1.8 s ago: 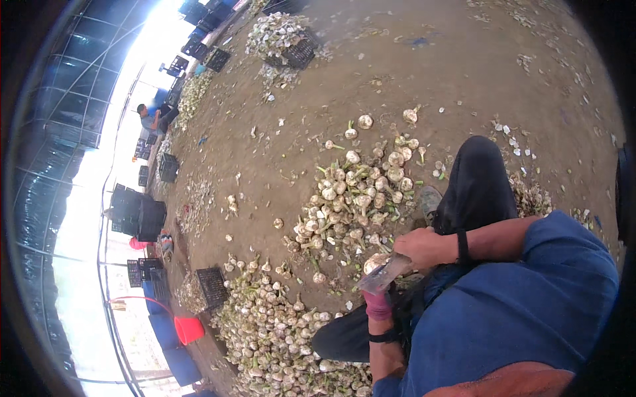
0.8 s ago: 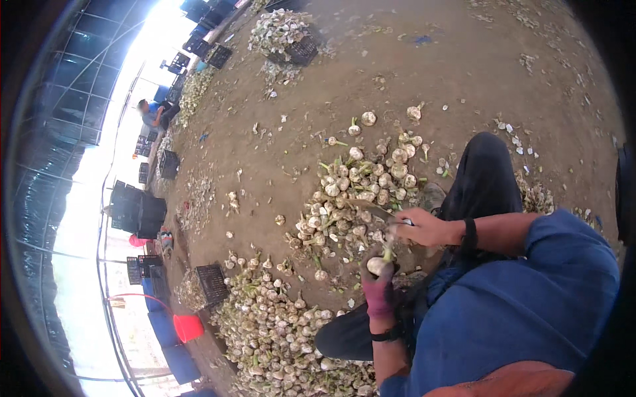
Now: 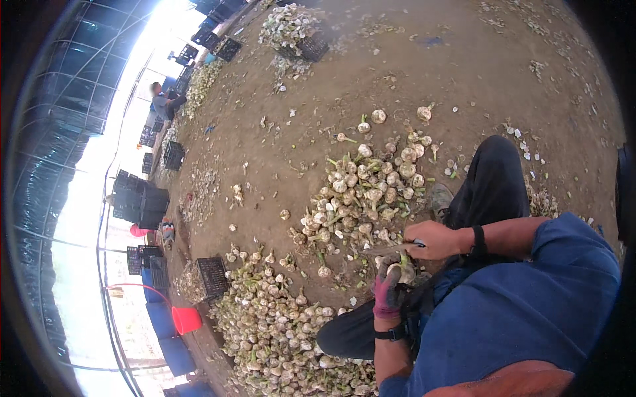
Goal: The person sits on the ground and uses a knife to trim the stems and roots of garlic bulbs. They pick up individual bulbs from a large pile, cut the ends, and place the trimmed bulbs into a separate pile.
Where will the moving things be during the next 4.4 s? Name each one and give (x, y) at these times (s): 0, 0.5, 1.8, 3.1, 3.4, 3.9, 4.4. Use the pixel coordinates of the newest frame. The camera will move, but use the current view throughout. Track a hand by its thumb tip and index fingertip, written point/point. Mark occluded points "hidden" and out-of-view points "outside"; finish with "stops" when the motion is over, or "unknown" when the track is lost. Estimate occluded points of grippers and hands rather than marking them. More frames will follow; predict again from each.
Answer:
broad-bladed knife: (396, 248) (396, 266) (397, 260) (412, 215) (411, 229) (418, 238) (412, 238)
garlic bulb: (396, 272) (392, 274) (403, 283) hidden hidden hidden hidden
left hand: (400, 270)/(400, 256) (408, 268)/(406, 261) (393, 272)/(398, 264) (348, 257)/(351, 255) (380, 260)/(373, 265) (371, 260)/(368, 267) (363, 241)/(365, 250)
right hand: (410, 253)/(413, 246) (413, 264)/(415, 254) (417, 255)/(418, 247) (425, 232)/(430, 225) (423, 238)/(429, 232) (414, 244)/(423, 238) (421, 245)/(431, 239)

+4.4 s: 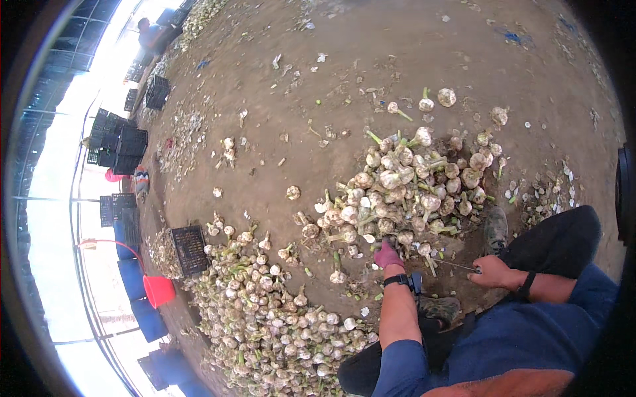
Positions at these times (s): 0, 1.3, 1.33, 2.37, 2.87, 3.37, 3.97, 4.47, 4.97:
broad-bladed knife: (457, 265) (443, 254) (446, 252) (438, 256) hidden hidden (458, 258) (456, 263) (461, 220)
small garlic bulb: hidden (366, 278) (370, 278) outside hidden hidden hidden hidden hidden
left hand: (380, 241)/(378, 249) (358, 276)/(364, 274) (362, 276)/(369, 274) outside outside outside (399, 267)/(379, 261) (373, 245)/(366, 242) (430, 287)/(425, 276)
right hand: (468, 278)/(476, 271) (455, 276)/(464, 267) (457, 274)/(467, 266) (461, 253)/(461, 242) (459, 266)/(460, 252) (458, 277)/(463, 266) (461, 276)/(468, 268) (467, 277)/(474, 270) (468, 251)/(463, 251)

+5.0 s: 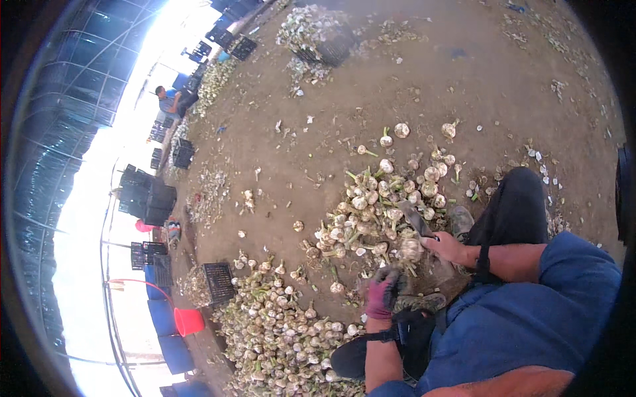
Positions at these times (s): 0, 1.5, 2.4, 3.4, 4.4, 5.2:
broad-bladed knife: (415, 220) (416, 288) (413, 297) (413, 304) (409, 307) (415, 249)
garlic bulb: (390, 277) (401, 296) (402, 289) (404, 294) (399, 295) (326, 320)
left hand: (397, 275)/(394, 268) (418, 297)/(405, 286) (415, 299)/(414, 291) (419, 302)/(414, 293) (417, 295)/(412, 282) (338, 332)/(342, 314)
right hand: (424, 242)/(426, 245) (434, 287)/(439, 273) (432, 292)/(430, 280) (432, 301)/(433, 284) (425, 304)/(421, 288) (438, 252)/(444, 245)

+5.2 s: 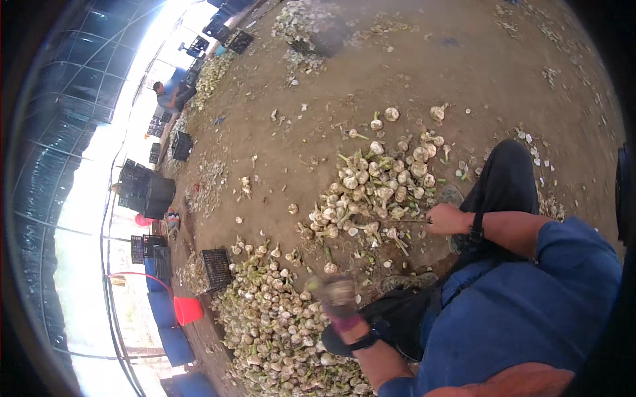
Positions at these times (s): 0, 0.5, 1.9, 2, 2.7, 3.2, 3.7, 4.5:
broad-bladed knife: (407, 221) (428, 215) (406, 248) (403, 253) (410, 267) (411, 224) (405, 268) (400, 215)
garlic bulb: (372, 228) (372, 228) (394, 243) (394, 245) (400, 254) (396, 263) (399, 258) (424, 258)
left hand: (327, 298)/(332, 280) (354, 244)/(348, 242) (403, 252)/(407, 242) (408, 255)/(409, 245) (405, 263)/(407, 255) (406, 274)/(402, 258) (410, 272)/(407, 259) (437, 266)/(424, 250)
right hand: (430, 225)/(437, 219) (440, 230)/(445, 222) (421, 251)/(426, 239) (421, 255)/(425, 241) (429, 264)/(429, 248) (430, 231)/(434, 225) (423, 266)/(426, 253) (414, 247)/(420, 233)

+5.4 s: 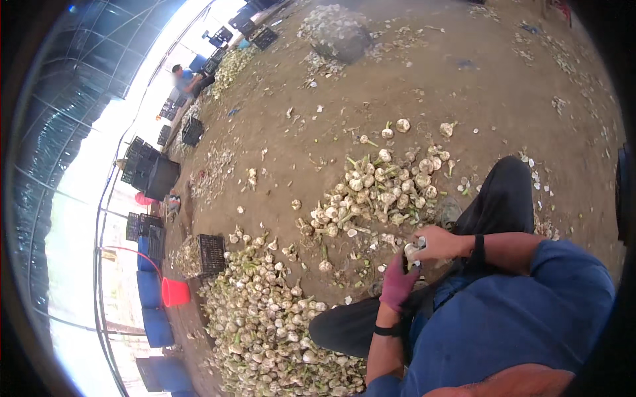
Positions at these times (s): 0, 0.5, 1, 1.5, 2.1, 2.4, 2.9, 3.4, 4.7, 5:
broad-bladed knife: (405, 233) (396, 226) (401, 253) (410, 228) (424, 218) (419, 225) (420, 222) (395, 247) (401, 264) (415, 223)
garlic bulb: (412, 253) (395, 258) (394, 265) (386, 272) hidden hidden hidden hidden hidden hidden
garlic bulb: (388, 238) (388, 238) (388, 238) (388, 238) (388, 238) (390, 245) (385, 228) (389, 241) (393, 257) (397, 258)
left hand: (417, 266)/(404, 249) (394, 264)/(390, 252) (402, 261)/(396, 259) (374, 263)/(374, 258) (356, 248)/(358, 248) (400, 251)/(383, 251) (390, 237)/(389, 230) (397, 254)/(398, 249) (400, 270)/(398, 259) (411, 265)/(399, 252)
right hand: (413, 258)/(412, 240) (406, 249)/(408, 250) (420, 257)/(424, 250) (427, 235)/(433, 232) (428, 229)/(435, 225) (424, 235)/(433, 232) (422, 231)/(431, 229) (413, 250)/(418, 240) (420, 262)/(424, 249) (426, 238)/(433, 233)

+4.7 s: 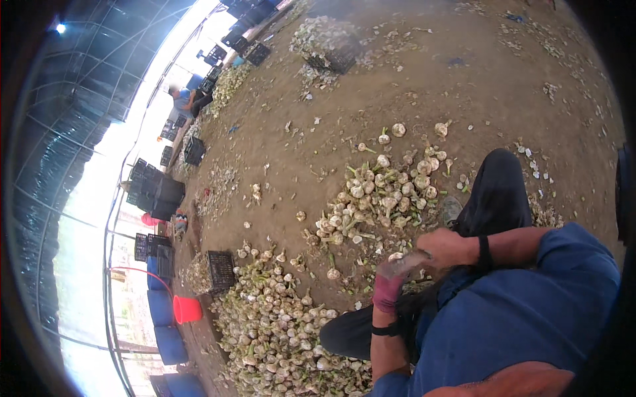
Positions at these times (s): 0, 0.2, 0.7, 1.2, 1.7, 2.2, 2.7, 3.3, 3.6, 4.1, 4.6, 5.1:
broad-bladed knife: (405, 264) (416, 224) (409, 228) (405, 244) (409, 227) (416, 213) (417, 226) (414, 221) (402, 234) (406, 260) (388, 235) (403, 276)
garlic bulb: (396, 258) (399, 259) (411, 244) (402, 259) (309, 300) hidden hidden hidden hidden hidden hidden hidden
garlic bulb: hidden hidden hidden hidden hidden hidden (394, 224) (406, 251) (400, 255) (402, 266) stops
left hand: (405, 270)/(402, 260) (414, 264)/(402, 253) (403, 259)/(390, 247) (407, 260)/(406, 256) (300, 307)/(305, 295) (363, 240)/(358, 237) (402, 227)/(384, 225) (397, 251)/(405, 248) (391, 248)/(401, 242) (411, 264)/(412, 253) (411, 267)/(396, 252) (409, 273)/(404, 265)
right hand: (423, 260)/(427, 248) (428, 237)/(434, 232) (413, 252)/(415, 237) (419, 252)/(423, 244) (427, 233)/(431, 228) (425, 225)/(434, 222) (424, 234)/(436, 234) (420, 232)/(429, 230) (418, 243)/(425, 238) (417, 266)/(420, 251) (403, 255)/(409, 248) (421, 274)/(422, 258)

